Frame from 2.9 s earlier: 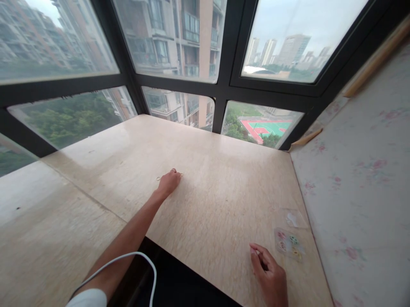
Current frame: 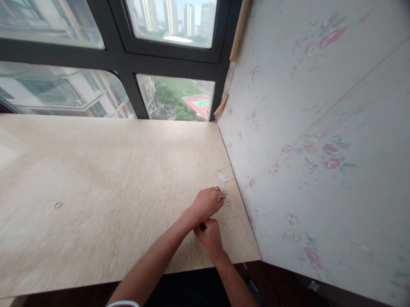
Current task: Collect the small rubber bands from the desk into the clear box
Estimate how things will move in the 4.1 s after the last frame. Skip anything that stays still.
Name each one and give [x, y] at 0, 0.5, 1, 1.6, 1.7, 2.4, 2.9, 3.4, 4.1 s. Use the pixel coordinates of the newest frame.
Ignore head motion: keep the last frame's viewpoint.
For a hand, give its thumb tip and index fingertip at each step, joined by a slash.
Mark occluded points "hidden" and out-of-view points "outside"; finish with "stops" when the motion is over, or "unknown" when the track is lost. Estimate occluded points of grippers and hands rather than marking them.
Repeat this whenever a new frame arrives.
small yellow rubber band: [58, 205] [58, 205] [58, 205] [58, 205] [58, 205] [84, 203] [105, 199] [153, 194] [233, 200]
left hand: [222, 198]/[223, 204] [206, 200]/[211, 201] [128, 226]/[135, 224] [103, 240]/[113, 237] [101, 242]/[111, 238] [97, 243]/[108, 240] [99, 239]/[109, 235] [106, 237]/[114, 234] [122, 230]/[125, 228]
right hand: [195, 220]/[194, 231] [196, 219]/[192, 220] [189, 224]/[189, 222] [64, 215]/[62, 207] [57, 217]/[56, 208] [82, 206]/[85, 207] [98, 206]/[105, 206] [149, 202]/[153, 202] [231, 203]/[231, 203]

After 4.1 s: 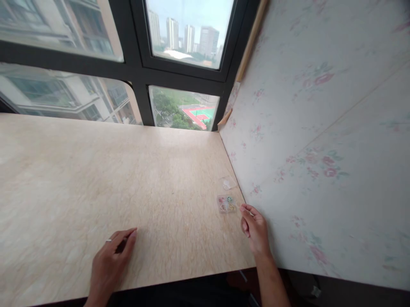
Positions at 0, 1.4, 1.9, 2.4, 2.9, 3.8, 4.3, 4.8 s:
clear lid with white label: [228, 182] [224, 181] [221, 191] [212, 210] [215, 208] [227, 204] stops
left hand: [134, 235]/[135, 233] [130, 234]/[132, 232] [137, 234]/[140, 231] [203, 226]/[197, 200] [213, 225]/[201, 196] [230, 213]/[222, 194] stops
right hand: [240, 208]/[239, 208] [219, 183]/[222, 174] [231, 183]/[215, 183] [220, 201]/[200, 201] [232, 216]/[231, 193] [234, 209]/[233, 197] [234, 210]/[232, 199] [234, 210]/[231, 200]

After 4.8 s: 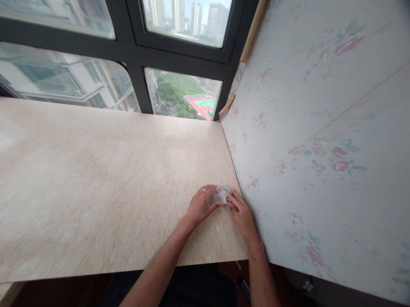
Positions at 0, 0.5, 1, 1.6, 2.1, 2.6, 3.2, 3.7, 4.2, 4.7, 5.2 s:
left hand: [221, 204]/[218, 187] [220, 205]/[218, 186] [214, 208]/[210, 186] [114, 232]/[125, 232] [116, 239]/[120, 244] [119, 228]/[121, 234] [120, 229]/[119, 235] [120, 226]/[123, 231] [119, 225]/[124, 229] stops
right hand: [228, 202]/[226, 192] [227, 203]/[225, 194] [228, 210]/[229, 196] [172, 223]/[178, 241] [168, 218]/[176, 238] [170, 213]/[177, 233] [172, 212]/[179, 232] [172, 209]/[176, 230] [173, 209]/[175, 232] [170, 212]/[173, 235] [169, 213]/[172, 235]

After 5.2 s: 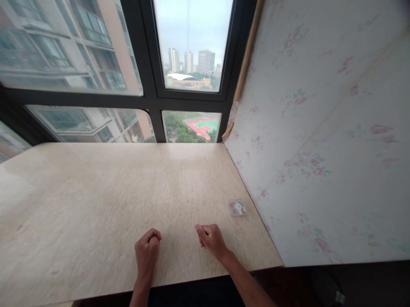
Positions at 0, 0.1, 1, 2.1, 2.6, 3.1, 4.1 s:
clear plastic box: [237, 208] [237, 208] [237, 208] [161, 216] [159, 224] [156, 229] [168, 230]
clear lid with white label: [237, 207] [237, 207] [237, 207] [162, 213] [159, 221] [158, 225] [170, 226]
bunch of colored rubber bands: [237, 209] [237, 209] [237, 209] [160, 217] [157, 226] [154, 231] [166, 231]
left hand: [155, 240]/[159, 242] [155, 240]/[159, 242] [154, 239]/[159, 240] [153, 225]/[148, 211] [153, 235]/[147, 217] [149, 242]/[145, 220] [161, 242]/[160, 220]
right hand: [197, 225]/[202, 246] [197, 225]/[202, 246] [242, 217]/[234, 193] [161, 220]/[161, 201] [156, 238]/[152, 215] [151, 244]/[150, 242] [168, 241]/[168, 237]

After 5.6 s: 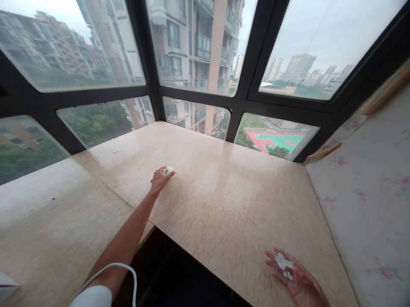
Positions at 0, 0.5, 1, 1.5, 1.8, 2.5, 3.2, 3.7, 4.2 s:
clear plastic box: [167, 171] [164, 172] [231, 208] [297, 252] [306, 253] [300, 253] stops
clear lid with white label: [285, 266] [284, 264] [314, 250] [319, 235] [316, 221] [317, 217] [304, 211] [299, 210] [299, 210]
left hand: [173, 169]/[167, 167] [171, 167]/[167, 166] [235, 211]/[231, 195] [304, 269]/[299, 240] [310, 267]/[307, 240] [296, 260]/[297, 234] [294, 259]/[292, 229] [293, 258]/[292, 230] [278, 254]/[276, 224]
right hand: [295, 265]/[276, 251] [295, 263]/[277, 250] [325, 254]/[313, 249] [332, 235]/[323, 228] [329, 217]/[313, 211] [330, 215]/[321, 207] [302, 208]/[306, 208] [316, 217]/[313, 212] [307, 220]/[308, 212]

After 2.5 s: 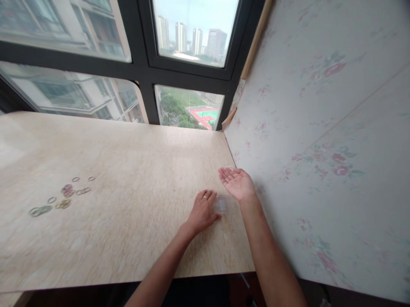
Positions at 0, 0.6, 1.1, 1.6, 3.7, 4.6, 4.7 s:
bunch of colored rubber bands: [65, 197] [65, 197] [65, 197] [65, 197] [63, 201] [56, 206] [58, 204]
left hand: [218, 215]/[217, 194] [216, 215]/[213, 192] [215, 215]/[213, 193] [204, 220]/[200, 195] [66, 183]/[68, 187] [74, 208]/[71, 198] [82, 205]/[77, 197]
right hand: [232, 169]/[228, 165] [221, 170]/[224, 169] [229, 173]/[228, 170] [221, 180]/[222, 172] [176, 228]/[178, 224] stops

